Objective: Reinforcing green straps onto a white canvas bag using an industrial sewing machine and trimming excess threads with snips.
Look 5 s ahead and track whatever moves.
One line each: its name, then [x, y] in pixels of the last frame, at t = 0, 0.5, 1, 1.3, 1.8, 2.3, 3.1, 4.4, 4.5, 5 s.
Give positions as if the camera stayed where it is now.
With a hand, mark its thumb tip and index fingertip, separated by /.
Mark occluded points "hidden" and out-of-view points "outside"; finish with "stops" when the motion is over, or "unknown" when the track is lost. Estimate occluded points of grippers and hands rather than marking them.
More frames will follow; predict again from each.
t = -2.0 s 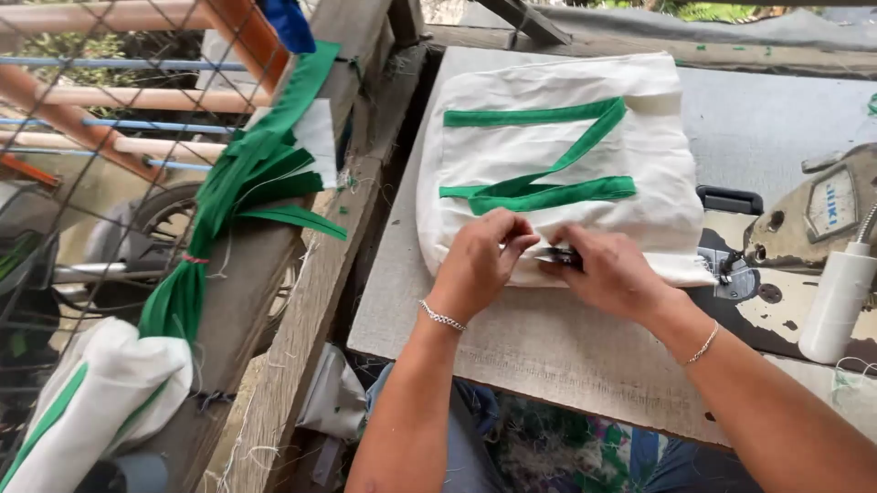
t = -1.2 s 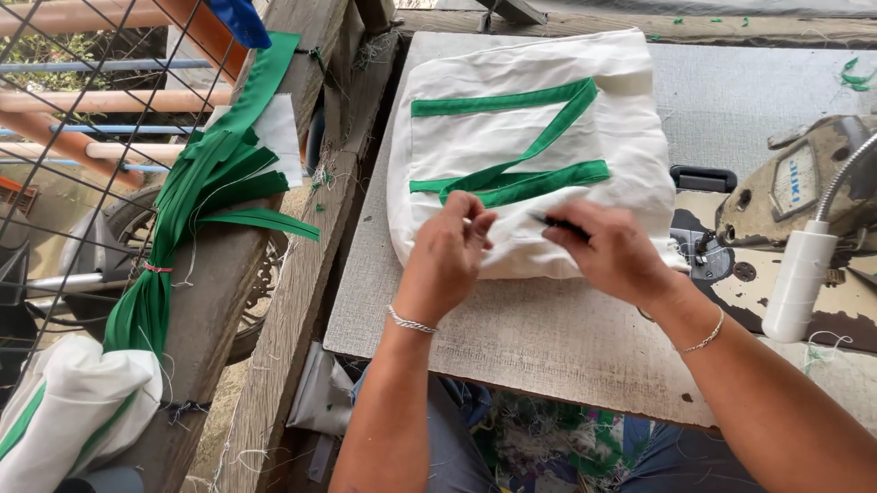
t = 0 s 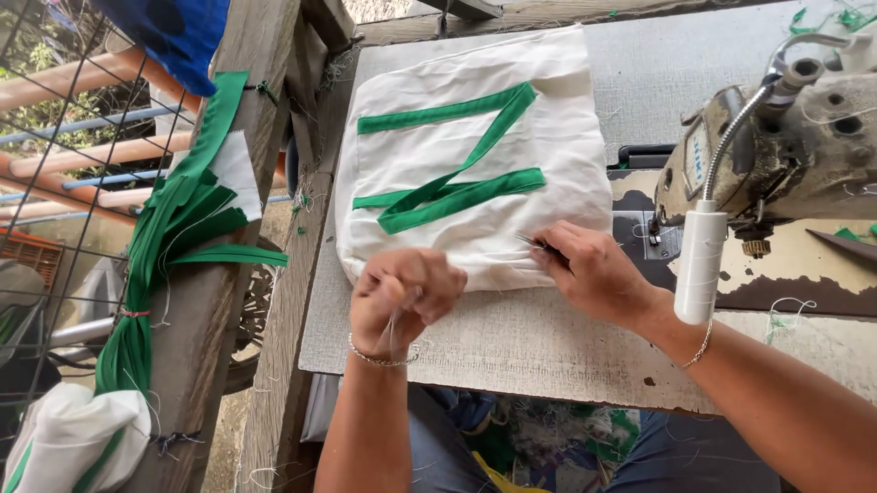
white canvas bag with green straps: [474, 162] [472, 164] [475, 164] [478, 165] [486, 170] [496, 172] [486, 175] [443, 174] [435, 183] outside
dark blue thread snips: [545, 248] [538, 252] [541, 250] [545, 252] [541, 256] [532, 258] [557, 241] [539, 268] [537, 267] [599, 435]
left hand: [389, 280]/[407, 307] [473, 235]/[475, 242] [499, 268]/[479, 247] [487, 244]/[487, 247] [480, 236]/[482, 245] [497, 242]/[496, 251] outside [442, 310]/[430, 245] [418, 310]/[407, 272] outside
right hand: [535, 253]/[535, 253] [533, 260]/[540, 254] [538, 260]/[545, 253] [538, 261]/[551, 251] [529, 266]/[536, 251] [532, 273]/[534, 255] [540, 259]/[545, 251] [549, 268]/[533, 259] [545, 261]/[537, 258] [630, 394]/[573, 389]

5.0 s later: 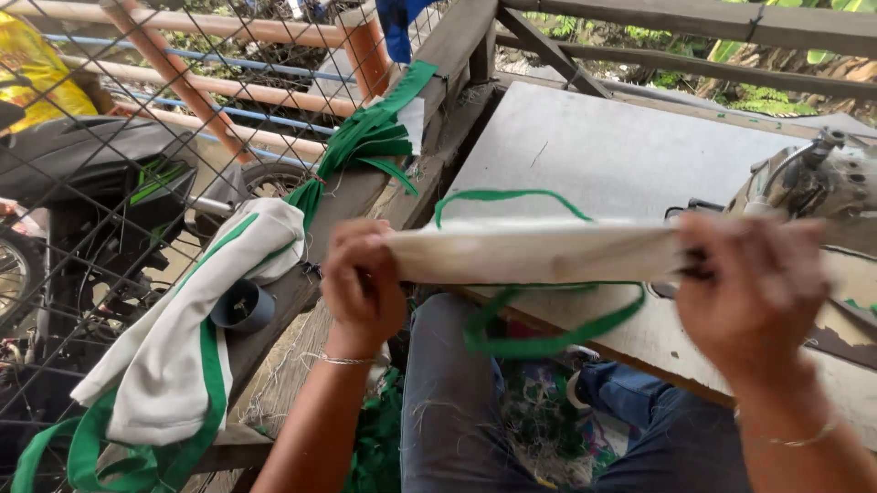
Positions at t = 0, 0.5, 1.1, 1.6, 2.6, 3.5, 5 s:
white canvas bag with green straps: [532, 256] [540, 288] [538, 280] [535, 277] [529, 283] [533, 281] [535, 279]
dark blue thread snips: [689, 260] [643, 136] [660, 320] [643, 295] [613, 250] [635, 254] [622, 272]
left hand: [378, 251]/[375, 246] [457, 123]/[458, 97] [481, 224]/[477, 195] [603, 240]/[601, 239] [593, 221]/[585, 228] [598, 241]/[593, 242] [598, 247]/[593, 243]
right hand: [717, 235]/[685, 226] [668, 137]/[645, 110] [689, 308]/[645, 289] [679, 333]/[634, 297] [614, 261]/[615, 242] [634, 260]/[636, 245] [617, 278]/[621, 259]

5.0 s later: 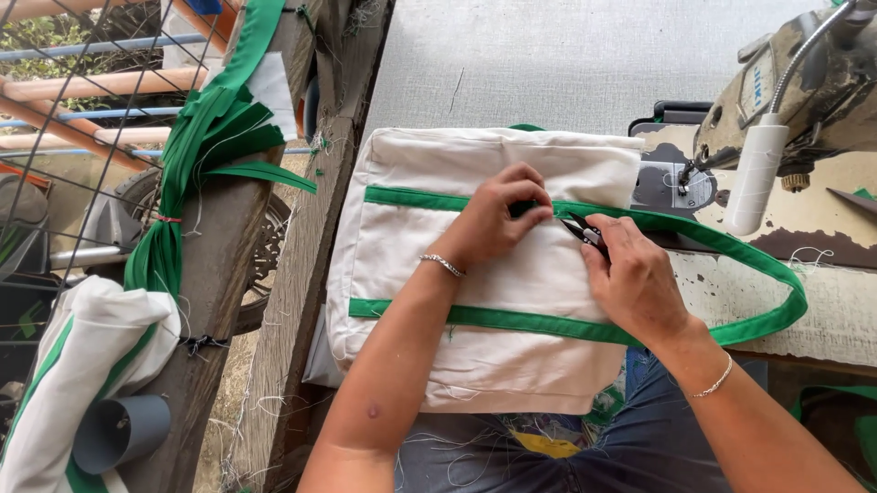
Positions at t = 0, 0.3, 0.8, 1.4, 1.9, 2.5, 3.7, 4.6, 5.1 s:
white canvas bag with green straps: [485, 271] [486, 266] [486, 265] [487, 263] [487, 266] [486, 264] [491, 261] [471, 254] [469, 255]
dark blue thread snips: [588, 234] [588, 231] [588, 232] [595, 218] [605, 209] [590, 233] [562, 291] [505, 261] [473, 307]
left hand: [552, 213]/[545, 208] [547, 222]/[546, 206] [546, 224]/[543, 210] [553, 221]/[548, 210] [566, 221]/[562, 218] [534, 179]/[539, 186] [451, 320]/[452, 321] [448, 308]/[437, 313] [441, 315]/[435, 318]
right hand: [584, 243]/[584, 218] [580, 241]/[583, 215] [585, 241]/[583, 217] [587, 224]/[592, 196] [599, 213]/[604, 193] [583, 236]/[580, 218] [543, 305]/[548, 270] [488, 273]/[496, 249] [481, 318]/[478, 295]

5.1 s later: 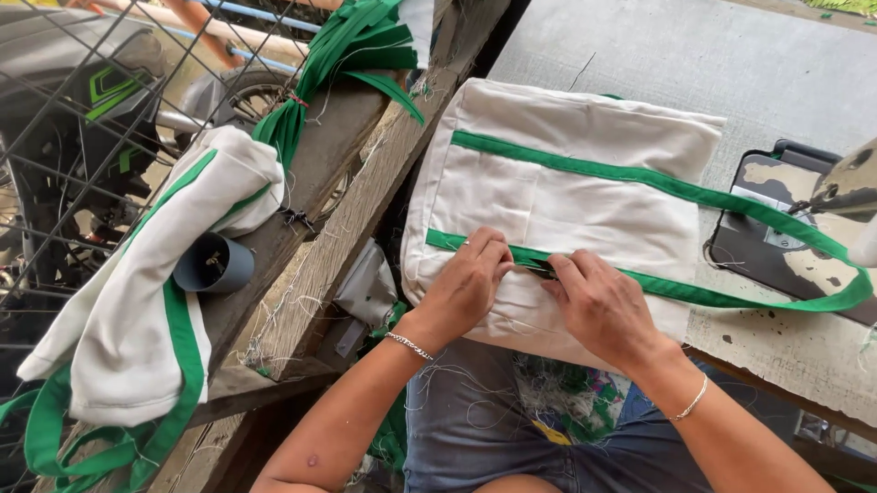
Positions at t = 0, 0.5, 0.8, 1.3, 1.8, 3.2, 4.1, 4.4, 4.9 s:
white canvas bag with green straps: [559, 219] [558, 216] [556, 215] [568, 216] [565, 215] [564, 219] [563, 213] [559, 213] [559, 172]
dark blue thread snips: [543, 270] [533, 268] [531, 266] [585, 254] [587, 250] [574, 247] [523, 243] [594, 248] [594, 184]
left hand: [514, 265]/[506, 266] [512, 265]/[506, 265] [505, 264]/[505, 265] [453, 258]/[456, 243] [384, 209]/[389, 213] [456, 253]/[457, 253] [411, 235]/[417, 236] [539, 319]/[544, 317] [535, 262]/[531, 257]
right hand: [546, 282]/[552, 260] [542, 278]/[542, 258] [540, 273]/[538, 263] [583, 263]/[589, 241] [586, 259]/[593, 241] [571, 257]/[577, 237] [526, 252]/[528, 240] [590, 258]/[600, 240] [592, 191]/[603, 178]

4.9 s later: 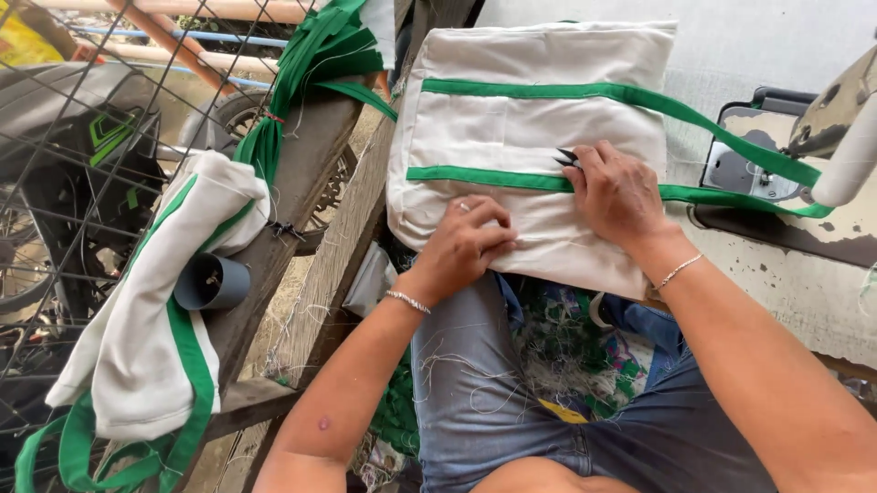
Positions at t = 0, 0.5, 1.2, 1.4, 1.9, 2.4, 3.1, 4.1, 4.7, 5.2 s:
white canvas bag with green straps: [532, 153] [529, 155] [530, 155] [531, 156] [533, 157] [530, 156] [527, 161] [535, 380] [529, 207] [522, 199]
dark blue thread snips: [570, 160] [571, 159] [571, 158] [570, 159] [567, 157] [568, 157] [724, 249] outside stops
left hand: [517, 245]/[513, 240] [548, 414]/[556, 416] [542, 300]/[531, 305] [542, 390]/[537, 399] [412, 216]/[387, 189] [323, 228]/[342, 252] [402, 248]/[414, 206] [132, 282]/[12, 261] [514, 161]/[508, 129] [509, 155]/[510, 118]
right hand: [569, 168]/[578, 154] [570, 169]/[576, 155] [570, 168]/[577, 151] [570, 168]/[579, 153] [566, 167]/[580, 151] [565, 166]/[578, 151] [719, 264]/[724, 228] [835, 312]/outside [583, 289]/[582, 233] [656, 303]/[671, 269]

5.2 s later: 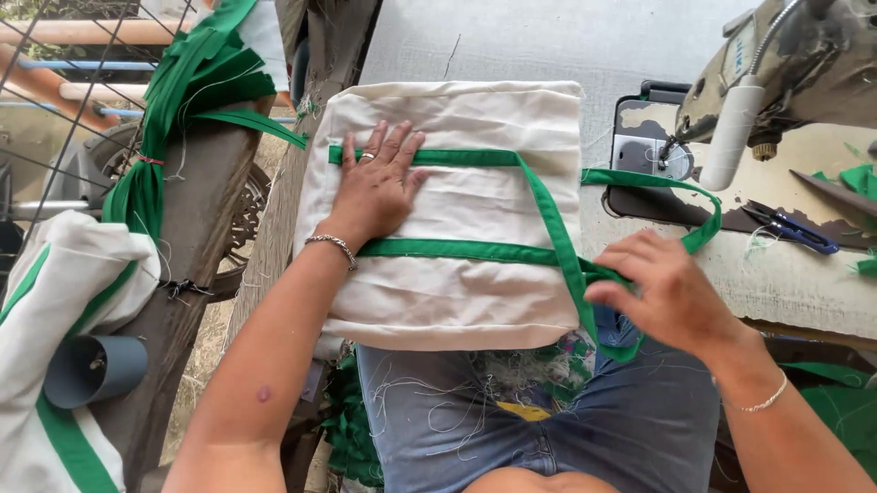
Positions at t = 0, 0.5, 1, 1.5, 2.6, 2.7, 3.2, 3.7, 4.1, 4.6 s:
white canvas bag with green straps: [445, 215] [454, 187] [461, 184] [449, 171] [432, 245] [419, 244] [414, 232] outside [547, 133] [541, 119]
left hand: [426, 171]/[422, 133] [480, 131]/[495, 109] [530, 223]/[521, 220] [360, 102]/[371, 115] [404, 154]/[404, 64] [363, 108]/[384, 80] [322, 158]/[337, 150] outside [579, 210]/[608, 189] [521, 217]/[513, 202]
right hand: [587, 299]/[595, 264] [477, 385]/[466, 309] [566, 320]/[578, 274] [548, 322]/[547, 317] [490, 91]/[483, 97] [498, 103]/[494, 108] [527, 149]/[519, 140] [332, 5]/[335, 7] [479, 277]/[459, 280] [561, 228]/[556, 224]

